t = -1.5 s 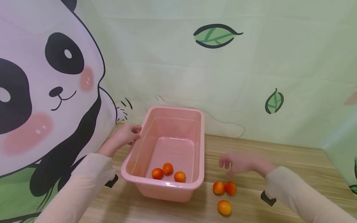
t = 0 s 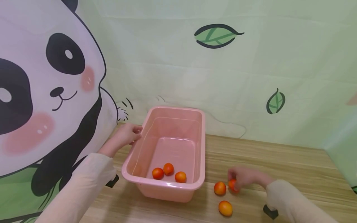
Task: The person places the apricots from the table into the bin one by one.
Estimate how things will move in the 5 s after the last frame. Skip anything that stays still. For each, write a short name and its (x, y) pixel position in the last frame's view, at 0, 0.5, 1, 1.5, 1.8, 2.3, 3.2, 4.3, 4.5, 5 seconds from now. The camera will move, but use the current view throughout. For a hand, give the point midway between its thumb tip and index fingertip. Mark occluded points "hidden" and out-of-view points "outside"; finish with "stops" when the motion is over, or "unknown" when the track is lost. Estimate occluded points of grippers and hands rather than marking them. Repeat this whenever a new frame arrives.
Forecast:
red-orange apricot: (234, 186) (235, 172) (231, 155) (218, 143) (207, 138) (189, 135) (169, 143) (161, 154) (159, 158) (161, 160)
right hand: (228, 179) (228, 167) (224, 153) (212, 141) (202, 136) (183, 133) (165, 140) (156, 150) (155, 149) (155, 143)

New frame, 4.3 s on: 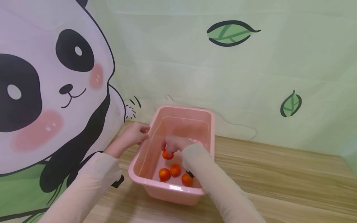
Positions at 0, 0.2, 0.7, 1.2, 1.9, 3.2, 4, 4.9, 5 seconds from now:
orange apricot with red blush: (229, 194) (229, 194) (229, 194) (229, 194) (229, 194) (229, 194) (231, 194) (235, 184) (236, 182)
right hand: (163, 150) (163, 150) (163, 143) (177, 143) (209, 146) (222, 181) (223, 188) (227, 178) (228, 176)

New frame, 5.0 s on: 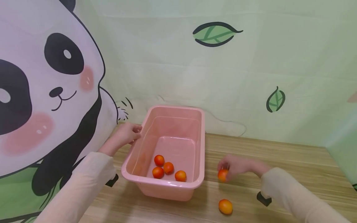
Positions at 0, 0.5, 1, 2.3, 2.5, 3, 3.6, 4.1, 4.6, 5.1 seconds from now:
orange apricot with red blush: (224, 175) (223, 160) (216, 146) (181, 148) (180, 150) (181, 154) (183, 159) (184, 160) (190, 139) (190, 139)
right hand: (218, 171) (217, 157) (210, 144) (177, 147) (176, 148) (177, 152) (179, 156) (180, 158) (174, 153) (184, 143)

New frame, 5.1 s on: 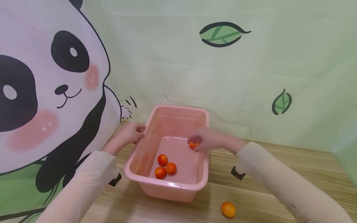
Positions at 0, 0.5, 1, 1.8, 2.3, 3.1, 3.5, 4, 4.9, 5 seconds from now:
yellow-orange apricot: (228, 209) (228, 209) (228, 209) (228, 209) (228, 210) (226, 205) (225, 193) (228, 178) (223, 150) (220, 148)
right hand: (188, 144) (208, 142) (218, 165) (219, 190) (220, 200) (220, 198) (219, 188) (221, 174) (216, 149) (213, 146)

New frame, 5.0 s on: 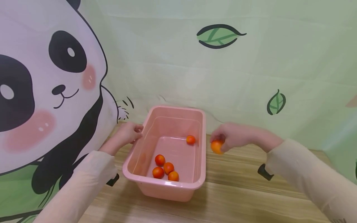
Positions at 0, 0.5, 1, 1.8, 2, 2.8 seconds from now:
yellow-orange apricot: (218, 147) (201, 137) (184, 133) (173, 136) (172, 139) (173, 148)
right hand: (210, 146) (196, 136) (180, 131) (168, 134) (168, 135) (168, 146)

